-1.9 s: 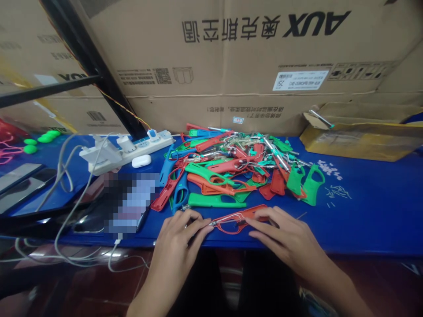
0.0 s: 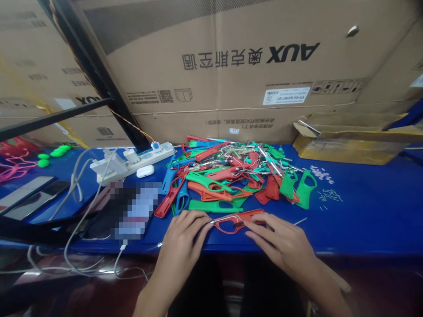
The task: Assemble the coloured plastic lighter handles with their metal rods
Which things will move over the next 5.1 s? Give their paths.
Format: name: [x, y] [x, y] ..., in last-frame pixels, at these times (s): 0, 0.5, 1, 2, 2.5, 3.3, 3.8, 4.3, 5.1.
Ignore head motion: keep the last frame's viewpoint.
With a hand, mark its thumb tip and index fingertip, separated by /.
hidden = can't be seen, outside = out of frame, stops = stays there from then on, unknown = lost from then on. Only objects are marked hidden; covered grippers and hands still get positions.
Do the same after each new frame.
red lighter handle with metal rod: [235, 221] [237, 220] [237, 221] [245, 223] [245, 223] [245, 223] [243, 222] [245, 219] [245, 217]
small teal plastic trigger: hidden hidden hidden hidden hidden [229, 206] [231, 228] [235, 221] [233, 220]
left hand: [209, 226]/[214, 223] [216, 223]/[216, 226] [213, 225]/[219, 216] [206, 204]/[215, 198] [250, 158]/[246, 159] [232, 214]/[224, 200] [228, 231]/[227, 229] [230, 218]/[230, 220] [229, 218]/[224, 221]

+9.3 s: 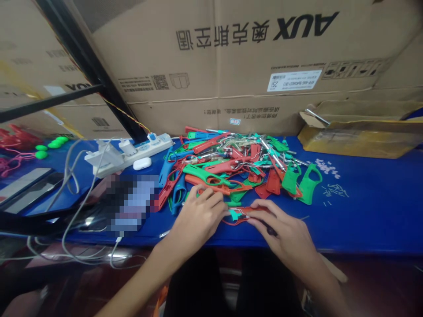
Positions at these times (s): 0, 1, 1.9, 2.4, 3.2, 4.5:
left hand: [229, 209]/[224, 212] [229, 209]/[222, 211] [229, 211]/[223, 212] [229, 211]/[224, 214] [229, 212]/[237, 210] [216, 217]/[216, 215]

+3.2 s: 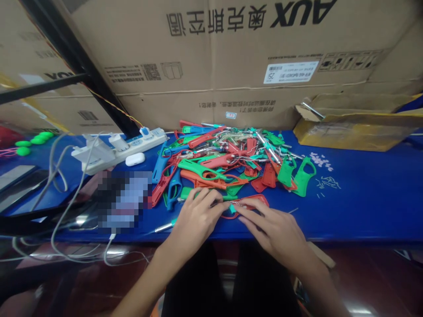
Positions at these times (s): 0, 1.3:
left hand: [225, 206]/[233, 204] [212, 212]/[212, 209]

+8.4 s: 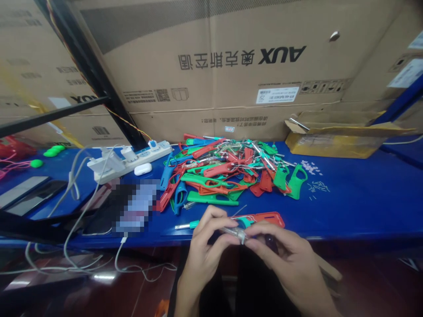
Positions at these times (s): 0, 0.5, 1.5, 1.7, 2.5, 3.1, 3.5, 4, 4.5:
clear lighter fuel tank: [234, 232] [236, 236] [224, 233] [224, 222] [224, 214] [226, 217] [228, 219] [249, 232] [266, 228]
dark-handled screwdriver: [270, 240] [272, 243] [261, 239] [252, 231] [260, 239] [261, 247] [263, 251] [273, 236] [282, 233]
left hand: [235, 233]/[238, 226] [238, 238]/[242, 232] [234, 236]/[227, 226] [227, 228]/[227, 219] [222, 217]/[216, 195] [228, 220]/[220, 199] [232, 222]/[224, 202] [244, 239]/[242, 205] [248, 229]/[245, 199]
right hand: [246, 239]/[245, 238] [248, 240]/[246, 244] [242, 236]/[236, 228] [234, 227]/[227, 225] [240, 231]/[235, 234] [241, 239]/[236, 241] [245, 240]/[237, 242] [256, 231]/[250, 215] [268, 226]/[266, 221]

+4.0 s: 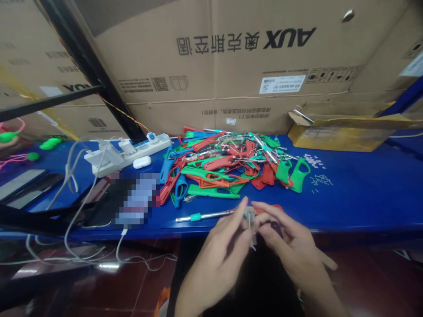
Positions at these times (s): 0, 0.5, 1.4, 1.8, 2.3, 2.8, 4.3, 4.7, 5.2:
clear lighter fuel tank: [251, 225] [268, 221] [263, 206] [273, 201] [266, 205] [265, 205] [265, 206] stops
dark-handled screwdriver: [275, 229] [285, 226] [279, 215] [289, 212] [285, 215] stops
left hand: [246, 232]/[244, 198] [249, 222]/[247, 191] [241, 202]/[239, 202] [241, 197]/[243, 201] [245, 206]/[251, 203] [243, 206]/[249, 204] [243, 204]/[248, 201] [243, 206]/[248, 208] [242, 206]/[248, 210]
right hand: [258, 224]/[252, 208] [270, 219]/[268, 214] [266, 206]/[267, 192] [274, 200]/[276, 191] [265, 205]/[267, 200] [265, 205]/[266, 201] [264, 205]/[264, 204] [263, 206]/[263, 206] [262, 208]/[261, 208]

